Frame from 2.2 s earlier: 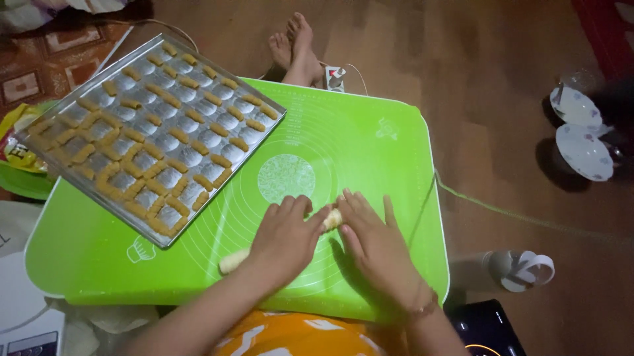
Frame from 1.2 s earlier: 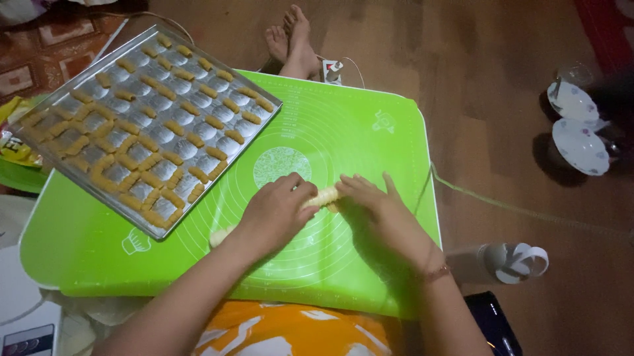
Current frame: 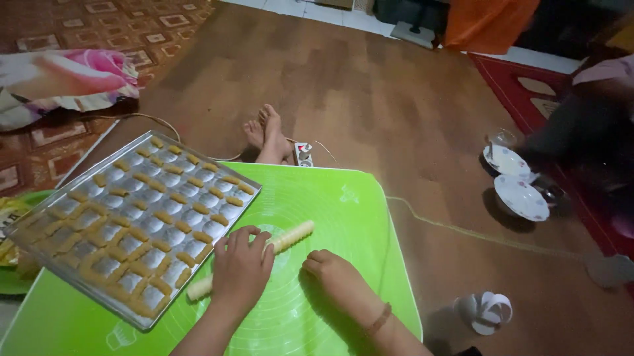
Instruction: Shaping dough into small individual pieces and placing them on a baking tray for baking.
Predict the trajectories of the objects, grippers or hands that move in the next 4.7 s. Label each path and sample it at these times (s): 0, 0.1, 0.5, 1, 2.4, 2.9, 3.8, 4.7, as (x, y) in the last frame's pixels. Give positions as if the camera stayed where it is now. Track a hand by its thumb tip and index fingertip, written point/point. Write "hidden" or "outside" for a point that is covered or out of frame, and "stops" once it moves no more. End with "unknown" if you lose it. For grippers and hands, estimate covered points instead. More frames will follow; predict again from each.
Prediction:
left hand: (271, 247)/(269, 236) (270, 247)/(268, 237) (271, 246)/(269, 237) (270, 245)/(267, 237) (320, 226)/(319, 218) (322, 227)/(321, 221) (319, 225)/(316, 222) (322, 237)/(317, 224)
right hand: (313, 276)/(313, 286) (312, 276)/(313, 284) (318, 278)/(318, 286) (308, 271)/(311, 279) (312, 224)/(319, 212) (314, 230)/(317, 217) (305, 239)/(314, 220) (314, 235)/(314, 228)

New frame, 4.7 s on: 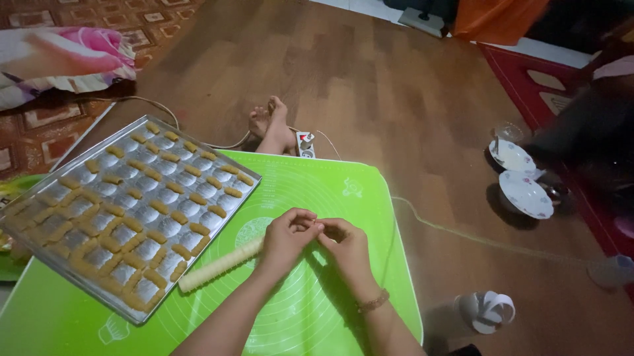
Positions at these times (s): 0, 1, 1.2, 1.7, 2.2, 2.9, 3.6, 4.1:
left hand: (322, 232)/(317, 218) (314, 226)/(313, 220) (314, 232)/(312, 219) (314, 235)/(311, 221) (320, 236)/(317, 227) (321, 237)/(319, 233) (329, 243)/(327, 240) (332, 245)/(330, 239)
right hand: (314, 230)/(314, 222) (310, 234)/(314, 223) (313, 237)/(315, 226) (311, 240)/(311, 227) (316, 240)/(316, 229) (314, 242)/(313, 228) stops

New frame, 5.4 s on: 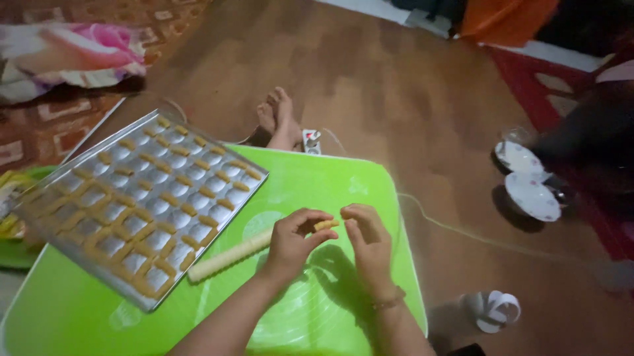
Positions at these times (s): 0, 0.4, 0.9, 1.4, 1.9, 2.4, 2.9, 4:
right hand: (347, 221)/(343, 212) (341, 233)/(342, 227) (338, 237)/(339, 228) (337, 236)/(341, 231) (344, 234)/(342, 229) (364, 235)/(359, 236) (347, 233)/(346, 230) (358, 230)/(352, 226)

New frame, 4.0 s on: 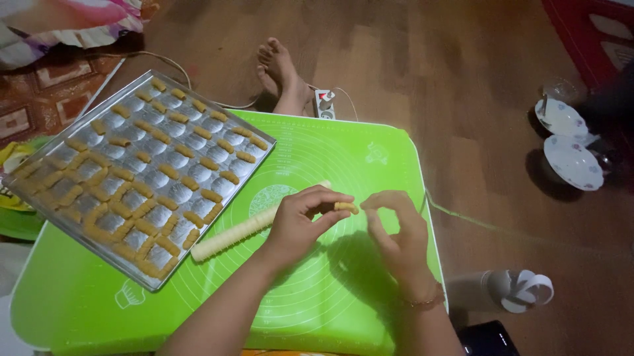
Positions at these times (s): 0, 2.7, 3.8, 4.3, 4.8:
left hand: (349, 214)/(352, 197) (379, 266)/(387, 254) (373, 265)/(337, 180) (351, 256)/(288, 161) (301, 241)/(272, 150)
right hand: (374, 209)/(367, 205) (466, 314)/(459, 289) (441, 322)/(375, 180) (417, 352)/(359, 183) unknown

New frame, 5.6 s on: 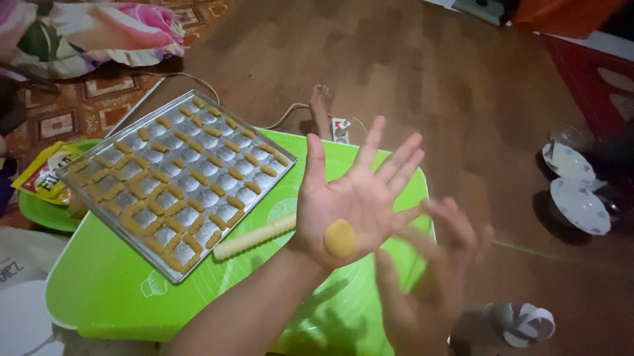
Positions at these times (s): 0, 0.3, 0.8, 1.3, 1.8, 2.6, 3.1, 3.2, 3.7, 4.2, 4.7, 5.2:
ridged cream rolling pin: (274, 229) (274, 229) (274, 229) (274, 229) (274, 229) (282, 228) (296, 255) (314, 283) (317, 283) (291, 270) (290, 244) (281, 235)
small yellow dough piece: (341, 238) (345, 242) (345, 243) (354, 234) (337, 258) (337, 258) (337, 258) (337, 258) (337, 258) (327, 241) (317, 224) (310, 214)
left hand: (311, 131)/(383, 112) (315, 145)/(357, 124) (320, 165)/(358, 157) (304, 186)/(332, 179) (290, 333)/(300, 332) (287, 240)/(282, 223) (288, 260)/(288, 245) (305, 282)/(312, 280) (318, 302)/(324, 267) (285, 245)/(280, 221) (290, 252)/(285, 229) (280, 240)/(277, 224)
right hand: (378, 250)/(393, 227) (329, 270)/(360, 240) (344, 256)/(349, 248) (363, 232)/(352, 226) (361, 217)/(360, 206) (288, 231)/(309, 187) (398, 223)/(395, 197) (388, 250)/(383, 223) (347, 267)/(347, 235) (301, 229)/(309, 194) (378, 237)/(379, 220) (381, 270)/(378, 266)

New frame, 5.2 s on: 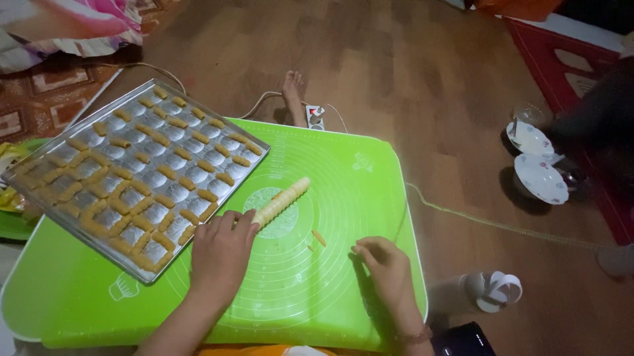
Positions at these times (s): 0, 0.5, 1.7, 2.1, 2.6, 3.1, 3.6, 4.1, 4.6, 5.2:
ridged cream rolling pin: (255, 222) (251, 224) (248, 226) (251, 219) (248, 223) (261, 226) (297, 224) (310, 236) (307, 243) (291, 232)
small yellow dough piece: (284, 199) (280, 198) hidden hidden (280, 195) (290, 200) (323, 197) (334, 212) hidden hidden
left hand: (256, 228)/(251, 212) (245, 229)/(255, 210) (275, 223)/(275, 202) (257, 218)/(251, 200) (253, 221)/(252, 204) (261, 227)/(263, 210) (295, 231)/(296, 211) (307, 242)/(308, 221) (305, 246)/(309, 226) (296, 244)/(292, 214)
right hand: (358, 249)/(356, 245) (362, 242)/(357, 249) (344, 242)/(337, 243) (317, 247)/(309, 228) (321, 258)/(311, 267) (312, 266)/(304, 270) (335, 195)/(325, 189) (333, 204)/(324, 196) (332, 208)/(324, 195) (332, 213)/(328, 204)

